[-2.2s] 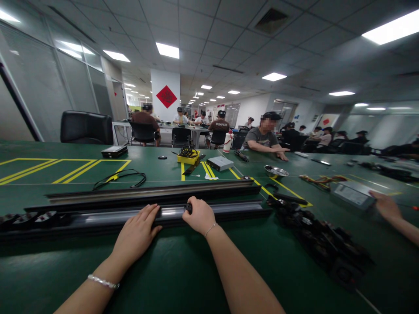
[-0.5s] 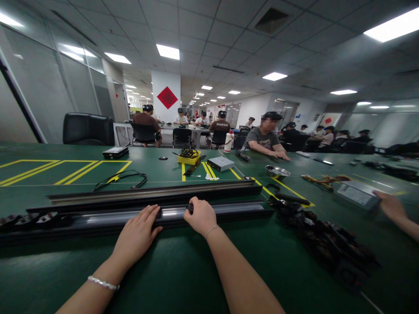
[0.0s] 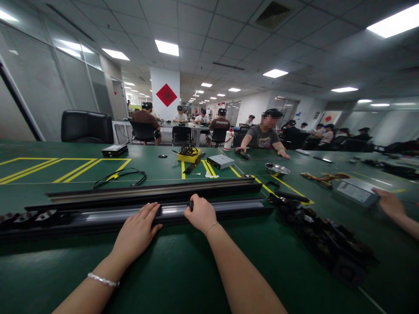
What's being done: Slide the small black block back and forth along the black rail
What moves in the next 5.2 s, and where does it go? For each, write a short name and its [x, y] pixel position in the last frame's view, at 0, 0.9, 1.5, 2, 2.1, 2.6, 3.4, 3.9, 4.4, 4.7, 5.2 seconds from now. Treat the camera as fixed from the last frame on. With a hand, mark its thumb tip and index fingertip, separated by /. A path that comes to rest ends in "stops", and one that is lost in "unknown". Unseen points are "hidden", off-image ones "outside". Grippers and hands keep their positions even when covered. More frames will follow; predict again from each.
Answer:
small black block: [191, 205] [192, 205] [196, 205] [196, 205] [197, 205] [197, 205] [197, 205] [199, 205] stops
right hand: [190, 208]/[191, 203] [190, 207]/[192, 203] [194, 207]/[195, 204] [194, 206]/[196, 203] [194, 206]/[196, 203] [194, 206]/[196, 202] [196, 206]/[197, 203] [197, 206]/[199, 204] stops

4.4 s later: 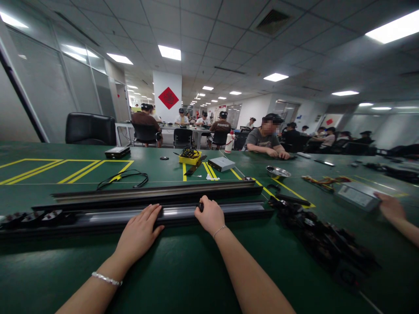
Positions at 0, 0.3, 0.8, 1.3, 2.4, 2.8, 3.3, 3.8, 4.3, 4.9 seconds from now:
small black block: [201, 207] [202, 206] [203, 207] [204, 206] [206, 206] [208, 207] stops
right hand: [199, 208]/[200, 206] [201, 208]/[201, 204] [201, 208]/[202, 205] [202, 208]/[203, 204] [204, 208]/[204, 205] [205, 208]/[206, 206] [207, 208]/[207, 206] stops

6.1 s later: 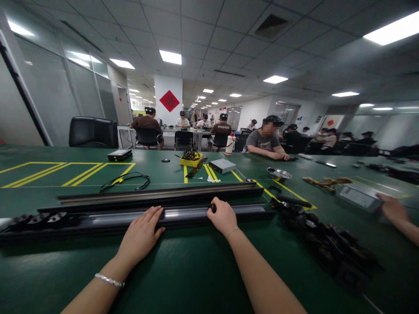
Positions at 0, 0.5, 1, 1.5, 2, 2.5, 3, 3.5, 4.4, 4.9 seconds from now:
right hand: [211, 209]/[212, 207] [213, 209]/[213, 207] [213, 209]/[214, 207] [214, 209]/[214, 207] [215, 209]/[215, 206] [216, 208]/[216, 207] [216, 208]/[216, 206] [216, 208]/[215, 206] [218, 209]/[214, 205] [220, 209]/[215, 206]

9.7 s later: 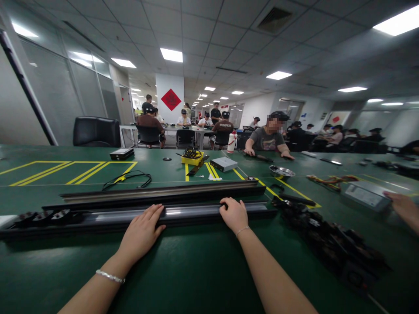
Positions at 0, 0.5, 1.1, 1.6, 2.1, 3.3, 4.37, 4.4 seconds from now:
right hand: [225, 207]/[220, 204] [225, 207]/[220, 204] [226, 207]/[222, 200] [226, 207]/[223, 203] [228, 207]/[224, 201] [230, 207]/[227, 199] stops

